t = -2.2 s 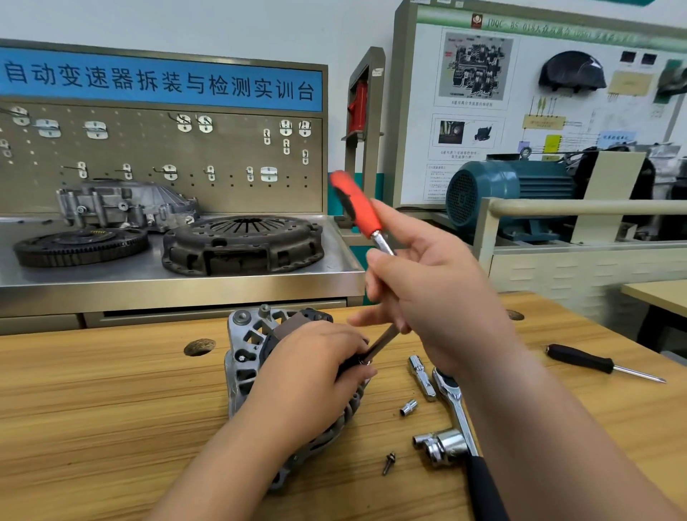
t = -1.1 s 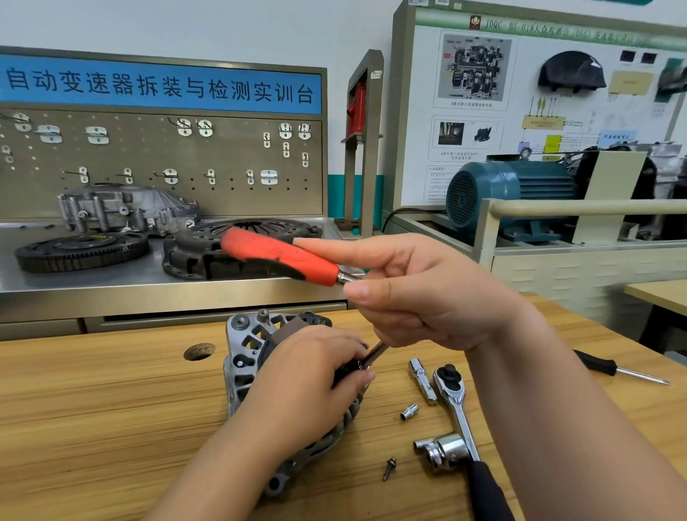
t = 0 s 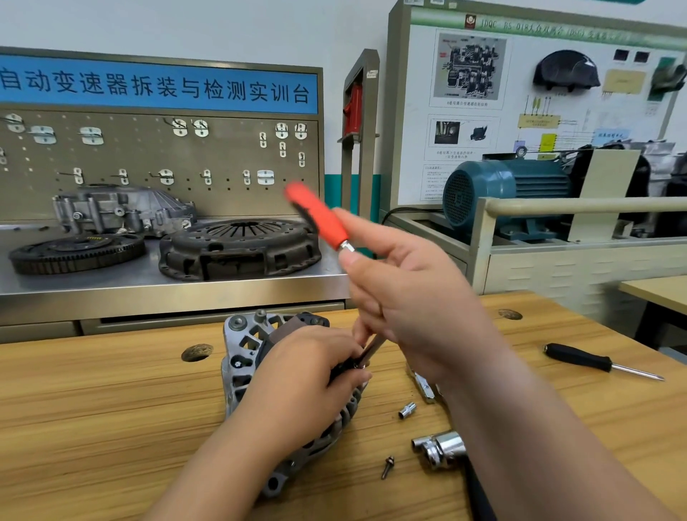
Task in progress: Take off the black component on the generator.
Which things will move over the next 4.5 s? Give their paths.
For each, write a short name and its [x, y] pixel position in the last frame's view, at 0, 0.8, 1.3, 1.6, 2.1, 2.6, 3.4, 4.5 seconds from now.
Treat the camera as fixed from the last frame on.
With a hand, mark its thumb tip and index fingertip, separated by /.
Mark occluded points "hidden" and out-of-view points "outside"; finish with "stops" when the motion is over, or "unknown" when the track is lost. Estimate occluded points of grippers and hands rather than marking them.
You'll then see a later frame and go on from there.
red-handled ratchet wrench with extension: [341, 243] [323, 270] [358, 240] [331, 262] [326, 284] [324, 272] [326, 256] [325, 267]
left hand: [376, 371]/[352, 381] [377, 372]/[368, 376] [375, 371]/[362, 382] [375, 371]/[362, 376] [376, 371]/[365, 374] [376, 369]/[364, 374] [377, 367]/[361, 376] [378, 370]/[362, 382]
right hand: [341, 255]/[322, 206] [326, 295]/[278, 244] [348, 263]/[329, 206] [337, 284]/[296, 236] [338, 301]/[284, 250] [331, 296]/[282, 245] [331, 274]/[292, 231] [339, 288]/[288, 242]

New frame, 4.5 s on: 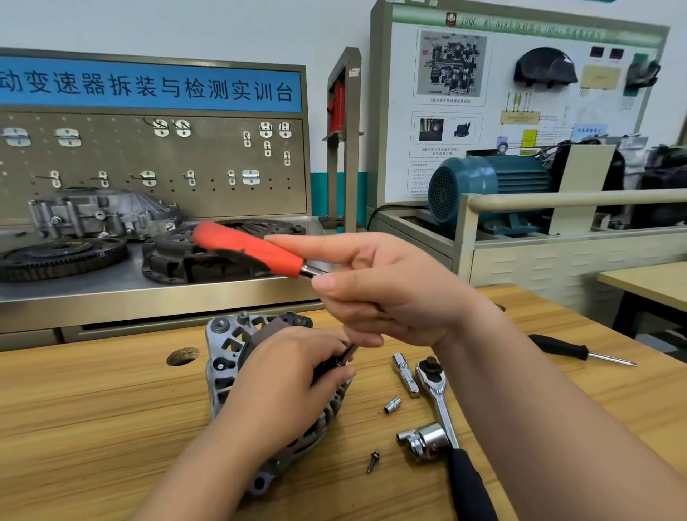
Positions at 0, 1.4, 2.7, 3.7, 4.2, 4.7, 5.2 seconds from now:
red-handled ratchet wrench with extension: [299, 267] [286, 279] [302, 250] [299, 278] [323, 237] [359, 229] [303, 247]
left hand: [359, 366]/[343, 379] [356, 363]/[347, 367] [356, 365]/[335, 381] [358, 369]/[345, 372] [357, 362]/[339, 374] [358, 360]/[352, 368] [355, 357]/[345, 367]
right hand: [314, 288]/[262, 244] [298, 302]/[248, 257] [315, 287]/[277, 228] [312, 319]/[265, 246] [319, 278]/[295, 215] [347, 258]/[343, 200] [327, 277]/[295, 221]

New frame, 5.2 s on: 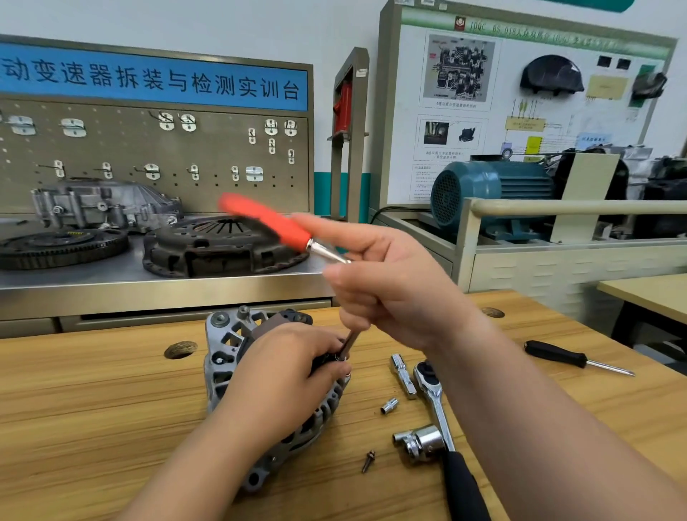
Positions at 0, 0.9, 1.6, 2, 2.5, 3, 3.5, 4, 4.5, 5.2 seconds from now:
red-handled ratchet wrench with extension: [307, 243] [334, 232] [312, 242] [333, 226] [294, 279] [275, 275] [347, 228] [348, 225] [312, 252] [307, 254]
left hand: [355, 355]/[344, 366] [357, 360]/[351, 358] [356, 361]/[346, 367] [355, 360]/[348, 369] [355, 366]/[355, 358] [356, 367]/[359, 364] [356, 361]/[352, 360] [355, 360]/[353, 360] [357, 362]/[346, 369] [359, 364]/[344, 375]
right hand: [330, 274]/[300, 216] [337, 273]/[318, 213] [326, 287]/[293, 228] [341, 265]/[323, 215] [323, 301]/[270, 248] [310, 309]/[258, 256] [344, 262]/[335, 203] [348, 263]/[332, 213] [334, 292]/[301, 231] [337, 284]/[307, 226]

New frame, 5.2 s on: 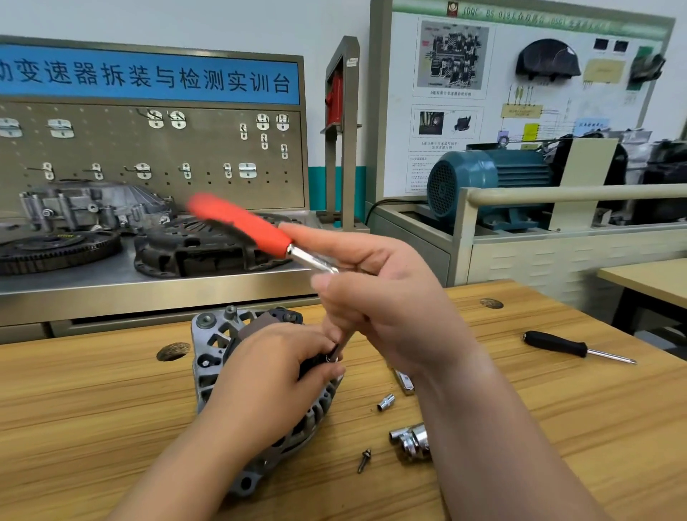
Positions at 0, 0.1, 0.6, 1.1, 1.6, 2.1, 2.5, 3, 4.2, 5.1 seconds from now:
red-handled ratchet wrench with extension: [288, 249] [348, 218] [289, 277] [311, 227] [329, 218] [294, 225] [281, 272] [317, 222] [317, 221] [262, 253]
left hand: [350, 363]/[335, 375] [350, 360]/[343, 371] [352, 371]/[350, 371] [349, 366]/[351, 371] [352, 362]/[344, 368] [347, 358]/[338, 365] [348, 369]/[341, 371] [346, 365]/[333, 369] [347, 364]/[333, 374] [345, 360]/[335, 365]
right hand: [321, 281]/[286, 220] [341, 258]/[323, 207] [320, 317]/[263, 253] [320, 275]/[291, 209] [331, 264]/[308, 213] [319, 268]/[284, 216] [317, 303]/[261, 253] [318, 269]/[289, 217] [317, 265]/[290, 215] [297, 282]/[255, 236]

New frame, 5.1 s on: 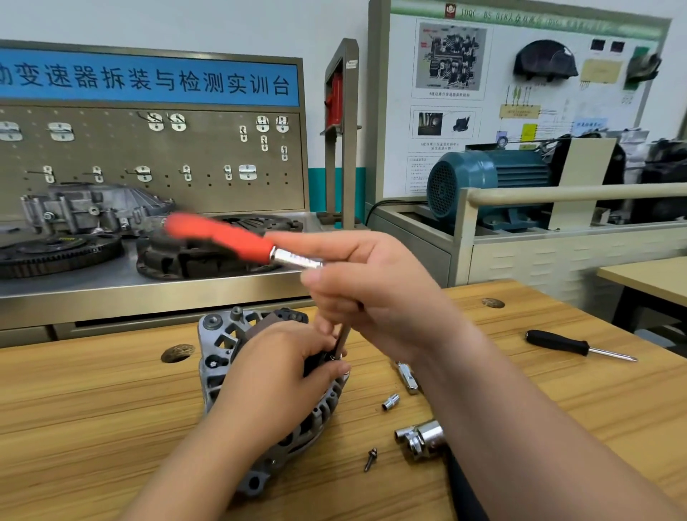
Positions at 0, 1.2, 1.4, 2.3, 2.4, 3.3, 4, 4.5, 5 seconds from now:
red-handled ratchet wrench with extension: [270, 254] [307, 228] [284, 258] [328, 220] [300, 229] [264, 266] [281, 233] [268, 275] [267, 285]
left hand: [351, 360]/[341, 364] [352, 361]/[339, 374] [355, 363]/[356, 354] [347, 360]/[335, 377] [350, 361]/[337, 379] [352, 354]/[347, 360] [347, 353]/[338, 368] [353, 358]/[350, 360] [354, 360]/[363, 352]
right hand: [306, 282]/[264, 237] [320, 285]/[321, 285] [328, 315]/[337, 320] [322, 290]/[312, 294] [318, 295]/[310, 301] [312, 307]/[312, 309] [316, 297]/[307, 297] [315, 304]/[323, 305] [319, 319]/[334, 313]

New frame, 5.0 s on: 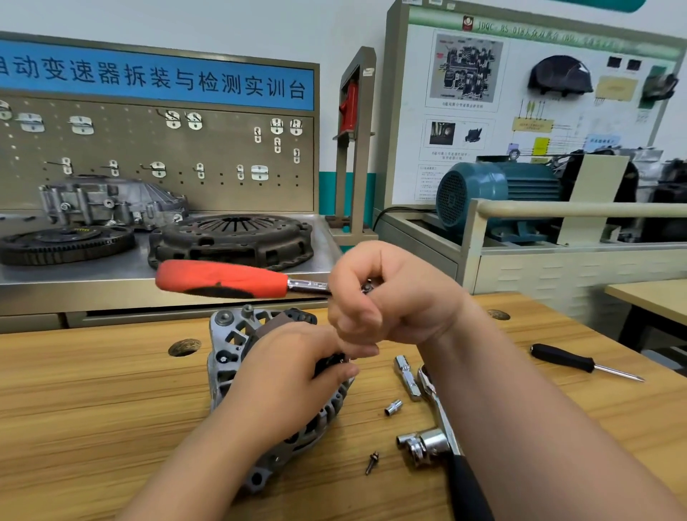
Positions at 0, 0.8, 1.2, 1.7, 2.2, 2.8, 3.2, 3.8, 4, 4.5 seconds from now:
red-handled ratchet wrench with extension: [287, 285] [361, 221] [313, 223] [285, 249] [294, 240] [314, 226] [296, 268] [289, 257] [383, 225] [357, 221]
left hand: [362, 363]/[371, 356] [359, 361]/[346, 369] [359, 361]/[342, 377] [359, 365]/[354, 366] [358, 370]/[363, 372] [359, 361]/[348, 372] [361, 366]/[366, 352] [361, 365]/[364, 356] [362, 362]/[350, 371] [362, 363]/[344, 377]
right hand: [334, 321]/[351, 316] [342, 285]/[330, 285] [326, 290]/[323, 293] [328, 300]/[331, 300] [331, 300]/[332, 300] [335, 300]/[334, 299] [339, 314]/[356, 312] [332, 307]/[337, 307] [348, 285]/[340, 285] [345, 282]/[340, 281]

